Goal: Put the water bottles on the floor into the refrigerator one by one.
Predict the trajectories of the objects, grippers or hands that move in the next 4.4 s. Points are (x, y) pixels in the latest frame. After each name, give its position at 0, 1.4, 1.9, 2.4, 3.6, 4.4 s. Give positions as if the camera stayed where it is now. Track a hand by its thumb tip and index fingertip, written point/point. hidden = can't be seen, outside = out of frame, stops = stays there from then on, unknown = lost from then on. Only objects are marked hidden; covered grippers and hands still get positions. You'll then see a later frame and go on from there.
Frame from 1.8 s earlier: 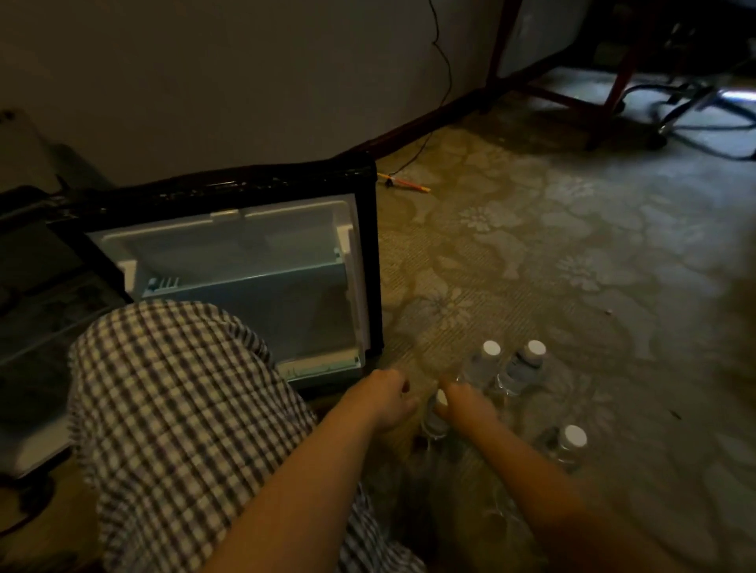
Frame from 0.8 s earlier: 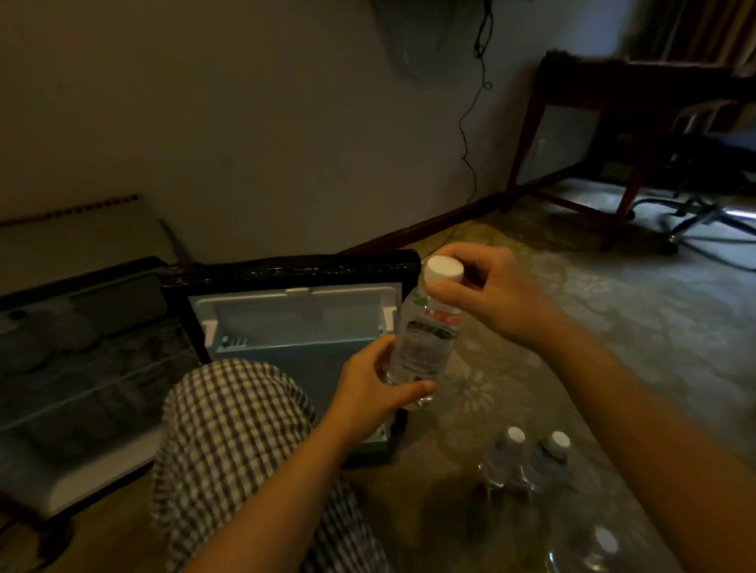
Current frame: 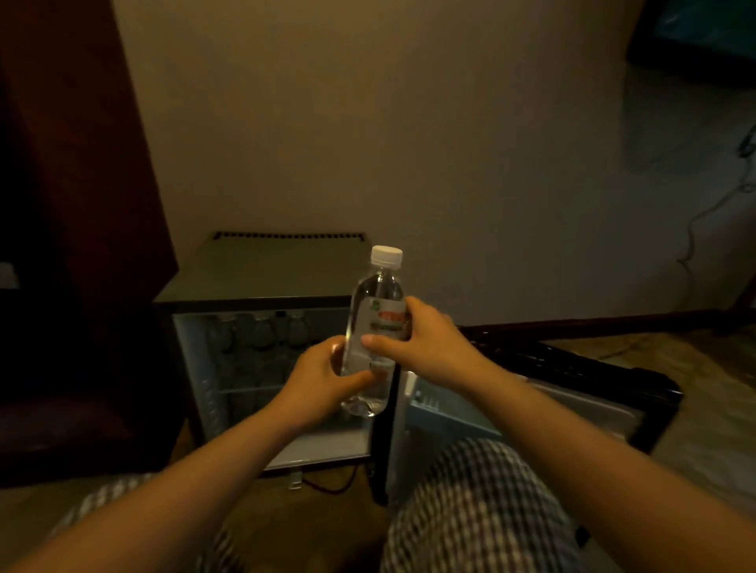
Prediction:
clear water bottle with white cap: (373, 333) (327, 351) (325, 352) (325, 342) stops
left hand: (378, 373)/(375, 346) (316, 368)/(320, 360) (312, 368)/(316, 359) (317, 378)/(311, 372) outside outside
right hand: (360, 337)/(375, 306) (323, 349)/(330, 337) (323, 360)/(328, 352) (328, 365)/(334, 361) outside outside

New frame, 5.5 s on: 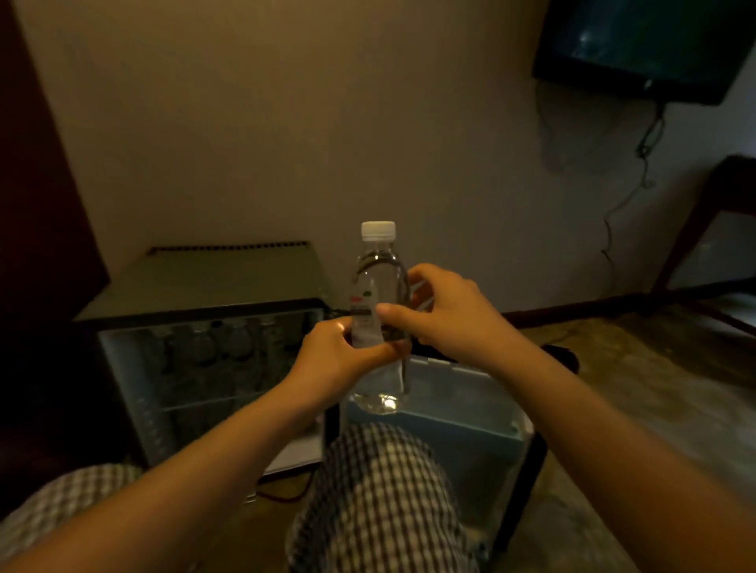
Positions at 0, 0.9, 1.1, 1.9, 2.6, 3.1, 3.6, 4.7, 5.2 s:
clear water bottle with white cap: (379, 319) (266, 355) (271, 350) (285, 350) (286, 351) (288, 342) stops
left hand: (407, 342)/(398, 329) (267, 381)/(266, 374) (265, 379)/(271, 372) (281, 379)/(286, 375) (275, 373)/(277, 372) (273, 375)/(278, 378) (390, 357)/(398, 358) outside outside
right hand: (373, 304)/(390, 284) (255, 352)/(280, 343) (265, 355)/(290, 337) (289, 345)/(300, 337) (288, 355)/(303, 352) (283, 362)/(289, 357) (415, 352)/(412, 344) outside outside

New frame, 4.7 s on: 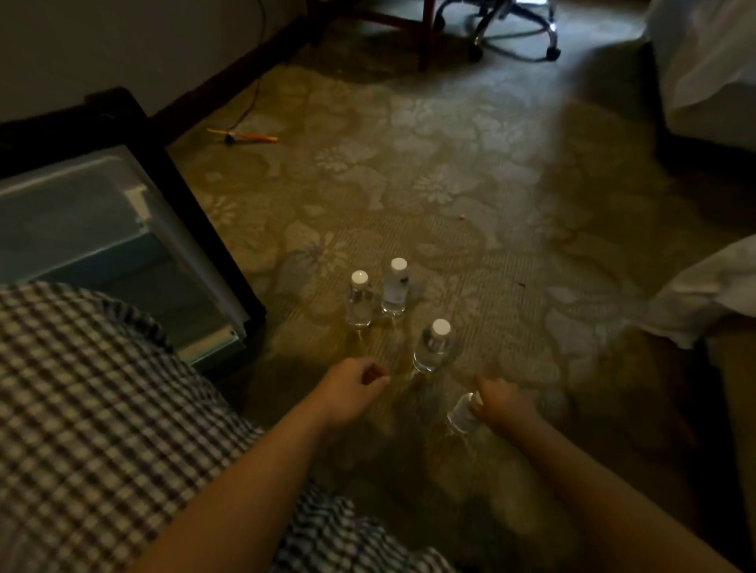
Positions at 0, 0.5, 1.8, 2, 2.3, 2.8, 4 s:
clear water bottle with white cap: (467, 412) (428, 348) outside outside (12, 389) (73, 389) (78, 383)
left hand: (387, 374)/(388, 370) (363, 334)/(363, 320) outside outside (2, 394)/outside (43, 409)/(48, 389) outside/(17, 184)
right hand: (468, 400)/(473, 389) (429, 318)/(437, 313) outside outside outside (30, 391)/(22, 367) outside/(8, 165)

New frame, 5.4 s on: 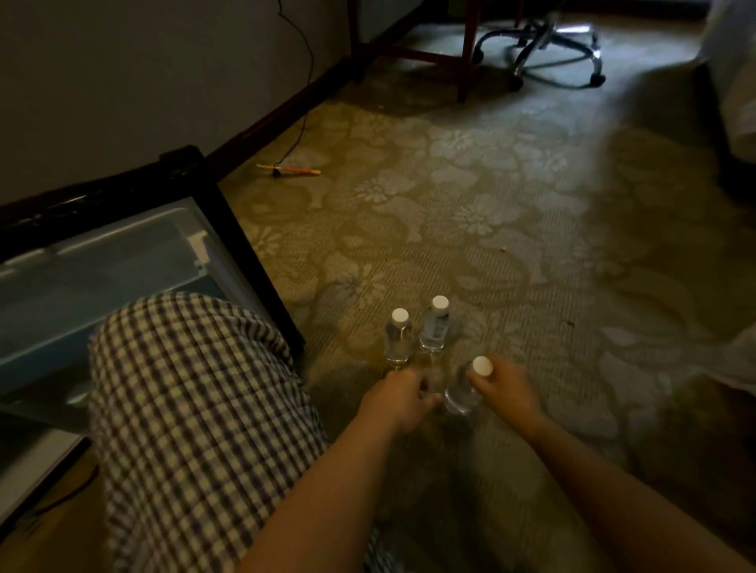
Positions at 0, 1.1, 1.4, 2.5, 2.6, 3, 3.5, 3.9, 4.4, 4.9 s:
clear water bottle with white cap: (468, 386) outside outside (161, 392) (167, 394) (170, 389) stops
left hand: (442, 393)/(432, 388) (133, 227)/(48, 146) outside (129, 417)/(129, 398) (134, 419)/(133, 400) (126, 424)/(127, 411) (84, 388)/(103, 375) (133, 255)/(160, 240) (362, 288)/(361, 281) (367, 350)/(356, 344)
right hand: (469, 374)/(471, 368) outside outside (111, 393)/(128, 369) (117, 397)/(137, 374) (119, 393)/(142, 368) (72, 348)/(88, 324) (220, 234)/(219, 215) (410, 301)/(408, 287) (397, 331)/(394, 310)

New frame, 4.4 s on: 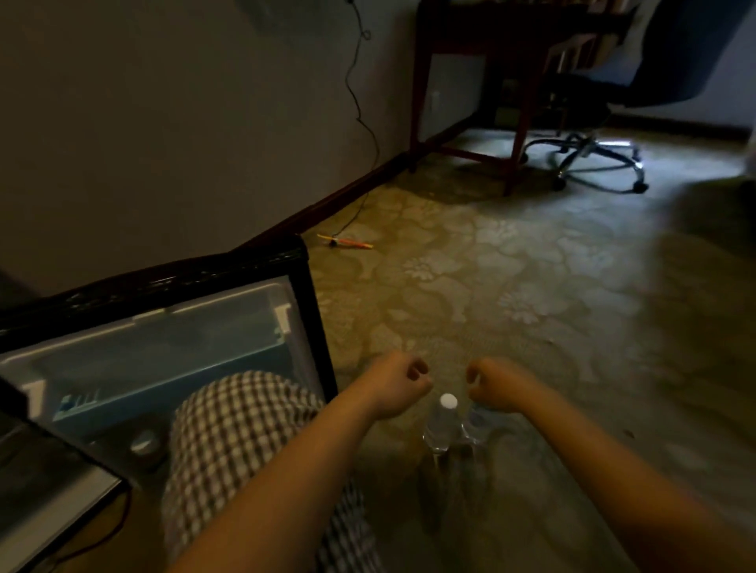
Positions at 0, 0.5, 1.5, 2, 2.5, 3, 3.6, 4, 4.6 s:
clear water bottle with white cap: (442, 424) (439, 425) (421, 354) (223, 269) (175, 375) (219, 431) (231, 443) (233, 432) (234, 436)
left hand: (430, 377)/(426, 368) (420, 438)/(407, 428) (446, 377)/(428, 344) (274, 284)/(251, 266) (213, 382)/(197, 358) (228, 443)/(222, 420) (235, 468)/(230, 434) (230, 449)/(225, 426) (252, 388)/(263, 374)
right hand: (469, 393)/(465, 377) (446, 419)/(444, 395) (407, 300)/(414, 305) (180, 212)/(203, 189) (133, 339)/(170, 307) (208, 419)/(221, 391) (227, 436)/(239, 416) (237, 435)/(250, 412) (278, 373)/(273, 348)

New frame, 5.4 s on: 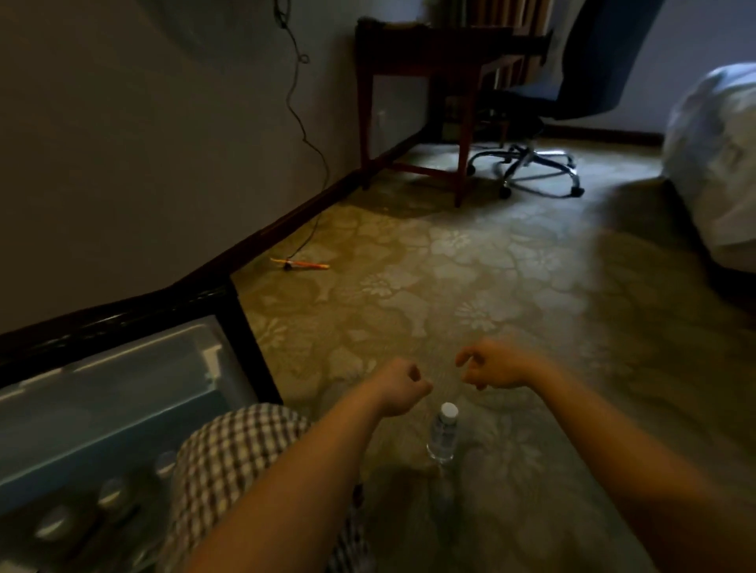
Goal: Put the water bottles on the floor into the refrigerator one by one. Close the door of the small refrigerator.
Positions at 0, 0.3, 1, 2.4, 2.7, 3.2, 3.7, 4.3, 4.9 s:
clear water bottle with white cap: (444, 432) (444, 432) (459, 419) (126, 369) (176, 446) (210, 464) (224, 473) (224, 460) (224, 460)
left hand: (432, 378)/(421, 378) (434, 409)/(419, 413) (460, 438)/(434, 407) (155, 397)/(146, 378) (171, 476)/(167, 451) (190, 491)/(196, 462) (208, 506)/(217, 475) (178, 536)/(188, 521) outside
right hand: (464, 375)/(456, 362) (451, 413)/(451, 392) (459, 390)/(460, 388) (18, 327)/(78, 294) (110, 427)/(150, 397) (176, 452)/(199, 421) (213, 469)/(219, 446) (214, 496)/(229, 485) (39, 473)/(70, 463)

